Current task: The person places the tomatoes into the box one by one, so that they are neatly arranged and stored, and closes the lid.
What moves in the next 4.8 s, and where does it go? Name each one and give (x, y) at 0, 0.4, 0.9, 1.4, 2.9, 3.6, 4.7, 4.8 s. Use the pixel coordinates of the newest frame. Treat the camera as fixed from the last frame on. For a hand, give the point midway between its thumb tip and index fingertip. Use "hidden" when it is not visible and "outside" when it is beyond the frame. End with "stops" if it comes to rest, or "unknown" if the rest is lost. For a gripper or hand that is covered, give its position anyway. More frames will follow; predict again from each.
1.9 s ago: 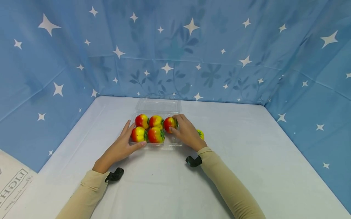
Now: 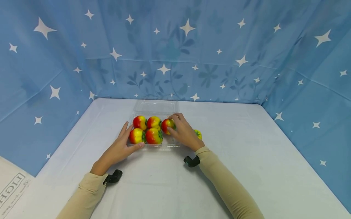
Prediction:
red and yellow tomato: (196, 137) (196, 137) (196, 137) (196, 137) (196, 137) (194, 140) (190, 119) (188, 118)
right hand: (170, 124) (170, 125) (170, 124) (170, 121) (185, 123) (189, 132) (189, 116) (187, 115)

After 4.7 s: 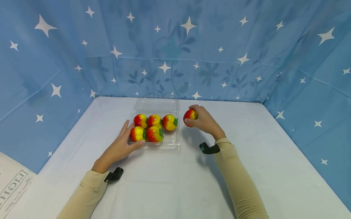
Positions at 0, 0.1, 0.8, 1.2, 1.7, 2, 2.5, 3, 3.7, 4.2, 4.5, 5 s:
red and yellow tomato: (191, 117) (189, 117) (174, 121) (172, 128) (172, 133) stops
right hand: (190, 115) (188, 114) (175, 120) (172, 128) (172, 135) (171, 137) (174, 124) (180, 113) stops

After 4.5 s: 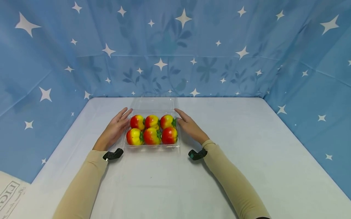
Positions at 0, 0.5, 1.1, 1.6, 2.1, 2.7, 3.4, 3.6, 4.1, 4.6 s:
left hand: (129, 113) (129, 112) (130, 112) (131, 114) (130, 116) (127, 116) (123, 129) (124, 134) stops

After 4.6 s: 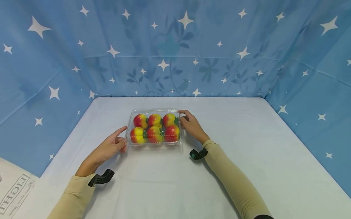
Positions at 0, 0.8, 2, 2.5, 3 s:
right hand: (181, 114) (186, 119) (183, 132) stops

